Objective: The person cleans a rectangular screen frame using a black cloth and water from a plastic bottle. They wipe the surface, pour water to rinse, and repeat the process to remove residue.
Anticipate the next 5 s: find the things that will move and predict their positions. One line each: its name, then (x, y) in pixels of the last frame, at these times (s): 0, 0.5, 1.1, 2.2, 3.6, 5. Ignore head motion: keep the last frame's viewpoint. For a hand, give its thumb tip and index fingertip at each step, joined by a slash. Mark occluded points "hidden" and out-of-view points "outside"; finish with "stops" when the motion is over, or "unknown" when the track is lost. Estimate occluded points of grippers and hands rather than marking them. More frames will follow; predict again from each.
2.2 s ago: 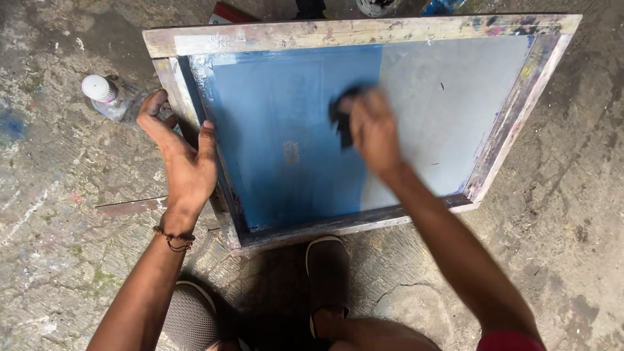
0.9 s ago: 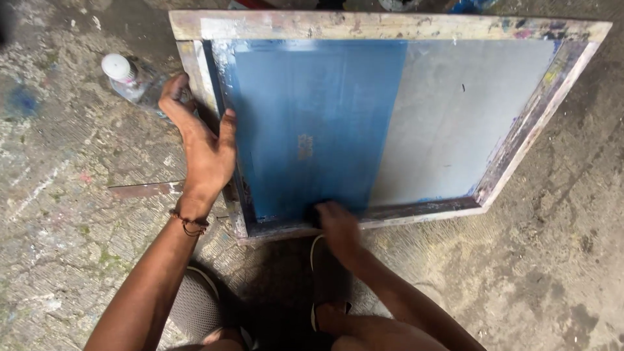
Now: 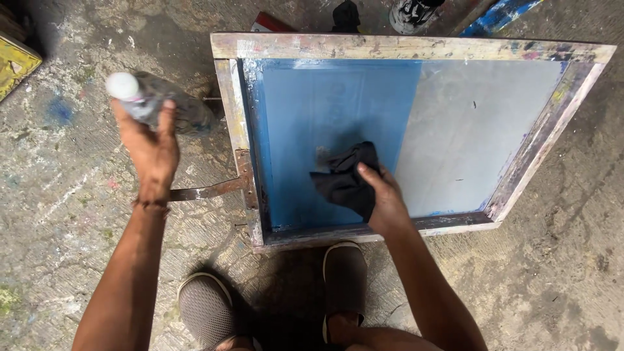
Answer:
black cloth: (347, 180) (397, 155) (414, 144) (291, 155) (365, 110) (356, 225)
clear plastic bottle with white cap: (156, 103) (200, 172) (160, 159) (170, 86) (189, 106) (189, 106)
left hand: (170, 102)/(130, 82) (233, 142)/(206, 120) (227, 134)/(183, 131) (190, 90)/(150, 77) (254, 143)/(222, 116) (256, 152)/(219, 123)
right hand: (361, 167)/(353, 158) (416, 141)/(409, 133) (429, 135)/(428, 132) (267, 162)/(257, 157) (363, 130)/(357, 124) (356, 224)/(354, 219)

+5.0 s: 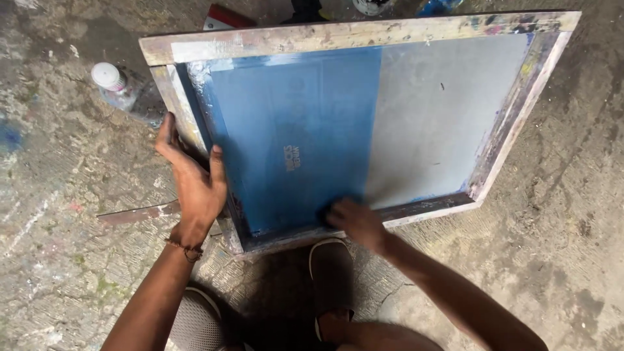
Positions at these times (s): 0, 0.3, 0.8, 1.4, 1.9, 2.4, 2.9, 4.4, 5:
black cloth: (333, 214) (364, 75) (309, 221) (286, 209) (296, 193) (292, 193) (240, 183) (258, 207) (252, 166)
left hand: (215, 145)/(166, 115) (211, 148)/(163, 120) (211, 145)/(159, 116) (215, 148)/(162, 120) (216, 151)/(165, 120) (206, 148)/(165, 116) (169, 145)/(160, 112) (218, 154)/(207, 119) (230, 167)/(236, 142)
right hand: (334, 213)/(331, 208) (363, 99)/(357, 84) (316, 229)/(308, 219) (289, 225)/(286, 211) (294, 209)/(294, 197) (299, 200)/(296, 203) (232, 197)/(226, 173) (246, 207)/(260, 206) (273, 133)/(257, 126)

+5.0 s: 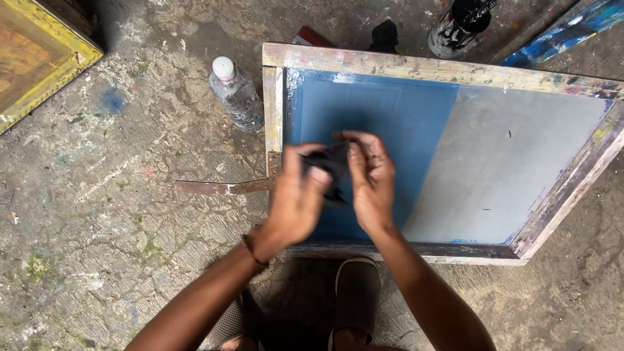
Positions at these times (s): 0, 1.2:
black cloth: (330, 171) (300, 146)
left hand: (315, 166)/(319, 148) (316, 143)/(312, 140)
right hand: (353, 145)/(338, 138) (312, 200)/(308, 184)

